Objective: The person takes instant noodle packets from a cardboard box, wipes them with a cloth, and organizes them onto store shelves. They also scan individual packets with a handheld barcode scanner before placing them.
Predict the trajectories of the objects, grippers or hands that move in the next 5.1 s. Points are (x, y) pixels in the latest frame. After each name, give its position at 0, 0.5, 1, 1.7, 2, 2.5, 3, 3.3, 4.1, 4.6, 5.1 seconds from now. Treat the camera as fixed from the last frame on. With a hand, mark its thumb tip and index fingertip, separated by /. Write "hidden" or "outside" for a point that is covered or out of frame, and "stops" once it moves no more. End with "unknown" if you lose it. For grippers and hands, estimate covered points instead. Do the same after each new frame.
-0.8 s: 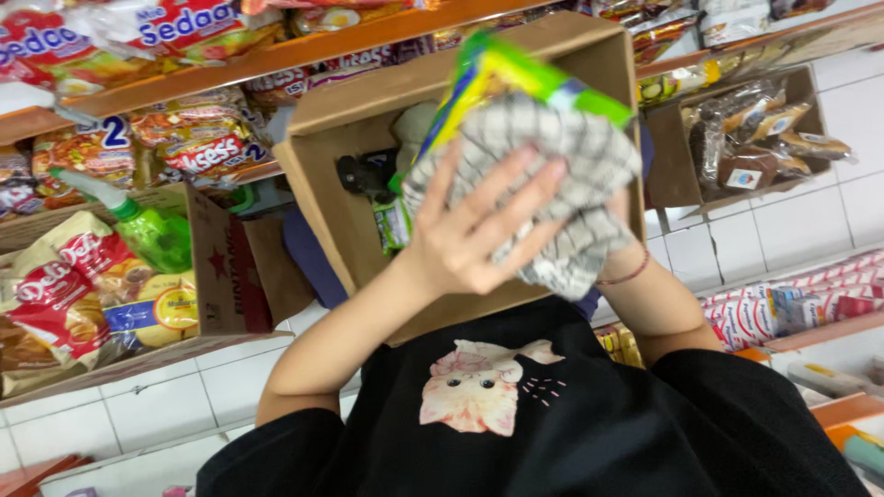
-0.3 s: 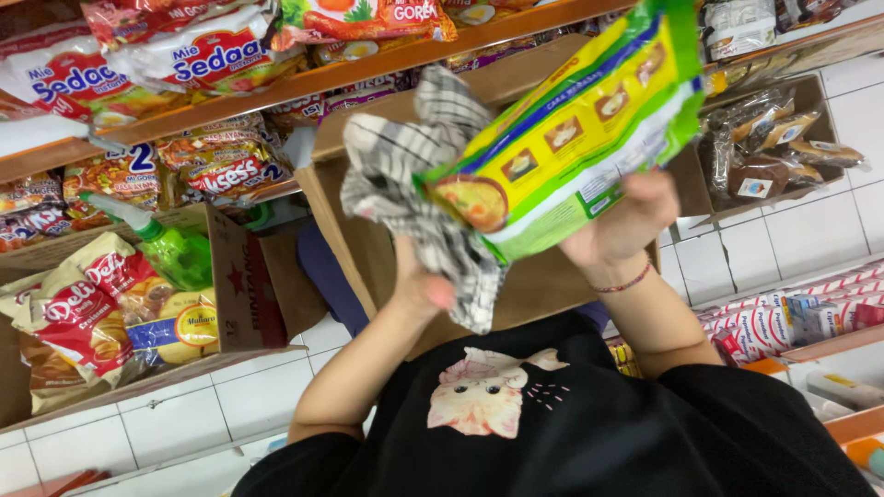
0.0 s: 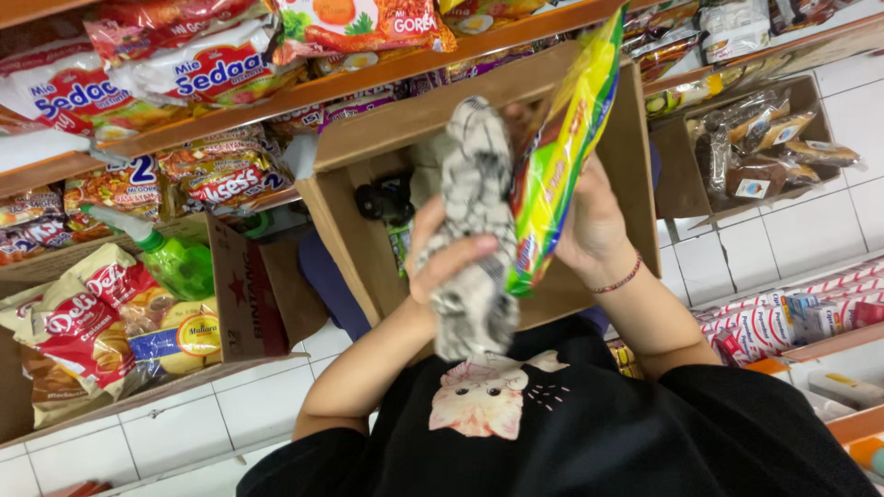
green Mie Sedaap Soto noodle packet: (564, 152) (532, 131) (541, 151) (680, 179) (603, 200) (473, 223) (391, 179) outside hidden hidden hidden
white checkered cloth: (470, 228) (534, 255) (549, 284) (486, 200) (457, 200) (447, 209) stops
left hand: (516, 266)/(491, 233) (526, 268)/(562, 273) (548, 294)/(557, 293) (502, 250)/(487, 191) (485, 248)/(473, 187) (401, 232)/(400, 243) (315, 266)/(256, 214) (313, 187)/(164, 83) unknown
right hand: (570, 171)/(541, 136) (594, 176)/(484, 146) (563, 228)/(522, 185) (750, 208)/(625, 152) (656, 200)/(608, 168) (598, 153)/(505, 190) (499, 203)/(475, 119) (563, 52)/outside unknown

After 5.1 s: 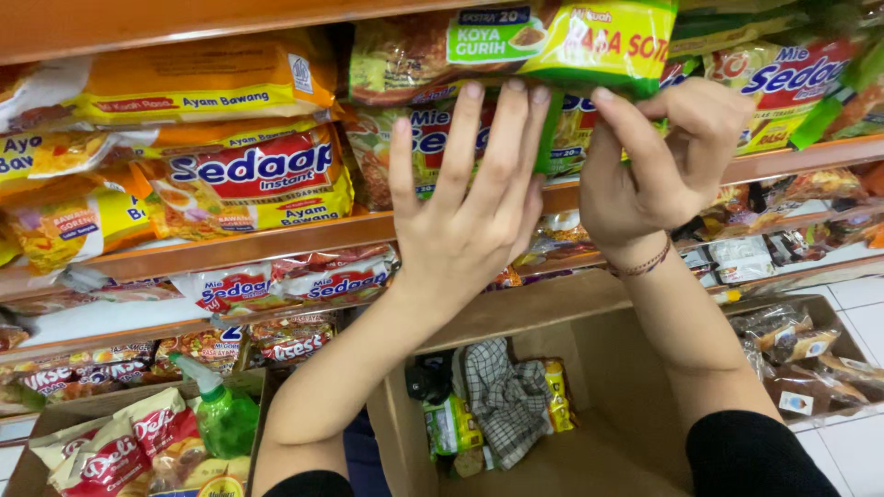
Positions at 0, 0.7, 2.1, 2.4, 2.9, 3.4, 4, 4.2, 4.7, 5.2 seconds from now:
white checkered cloth: (503, 400) (503, 400) (507, 399) (531, 430) stops
yellow Mie Sedaap Ayam Bawang noodle packet: (557, 396) (557, 396) (557, 396) (557, 396) (578, 423) (646, 422) (635, 384) (621, 390) (542, 413) (349, 445)
left hand: (507, 176)/(531, 98) (486, 134)/(517, 31) (511, 415)/(509, 406) (538, 417)/(543, 391) (556, 407)/(564, 383) (560, 427)/(587, 412) (539, 384)/(536, 362) (513, 373)/(508, 349) (442, 381)/(436, 368) (290, 416)/(291, 400)
right hand: (604, 98)/(604, 98) (575, 122)/(586, 32) (572, 384)/(558, 365) (564, 391)/(554, 372) (573, 391)/(563, 372) (603, 386)/(585, 355) (634, 387)/(608, 349) (654, 380)/(629, 338) (616, 346)/(610, 348) (499, 333)/(490, 318)

